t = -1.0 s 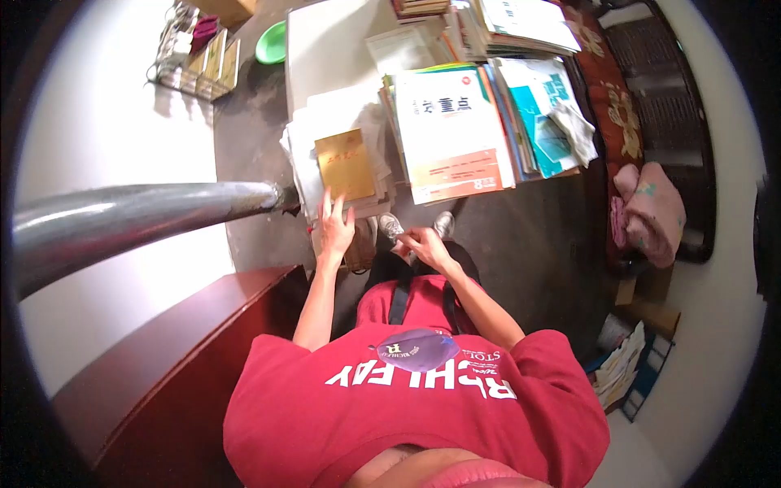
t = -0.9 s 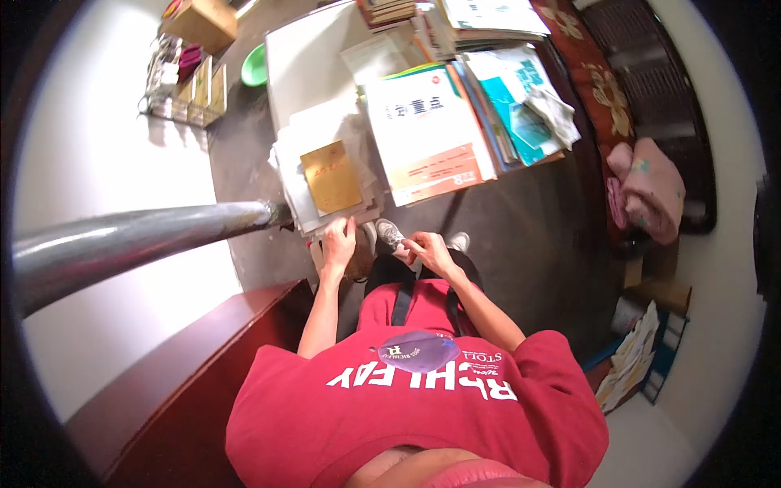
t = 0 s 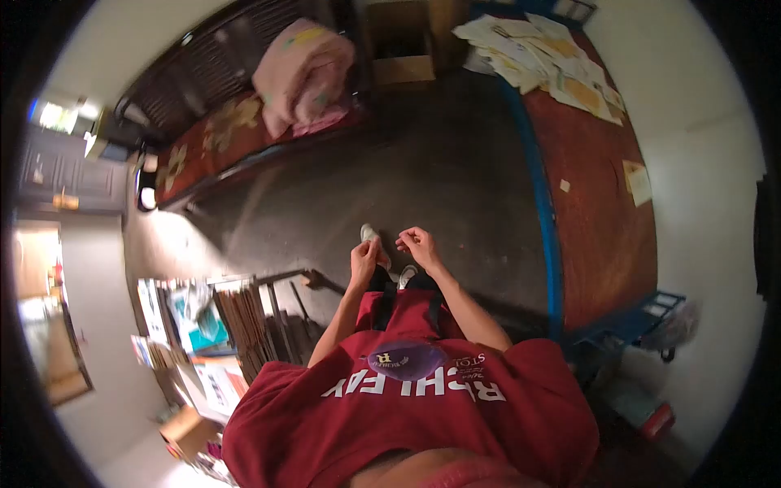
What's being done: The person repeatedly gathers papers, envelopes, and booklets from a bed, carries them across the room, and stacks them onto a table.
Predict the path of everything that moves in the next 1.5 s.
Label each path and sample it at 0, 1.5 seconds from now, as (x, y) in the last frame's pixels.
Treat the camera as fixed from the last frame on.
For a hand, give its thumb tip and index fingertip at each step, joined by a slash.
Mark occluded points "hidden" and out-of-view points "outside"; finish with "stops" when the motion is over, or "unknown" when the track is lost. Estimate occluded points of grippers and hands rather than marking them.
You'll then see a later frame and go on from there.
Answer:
left hand: (376, 239)/(380, 252) (524, 64)/(523, 69)
right hand: (403, 234)/(401, 236) (536, 81)/(532, 84)

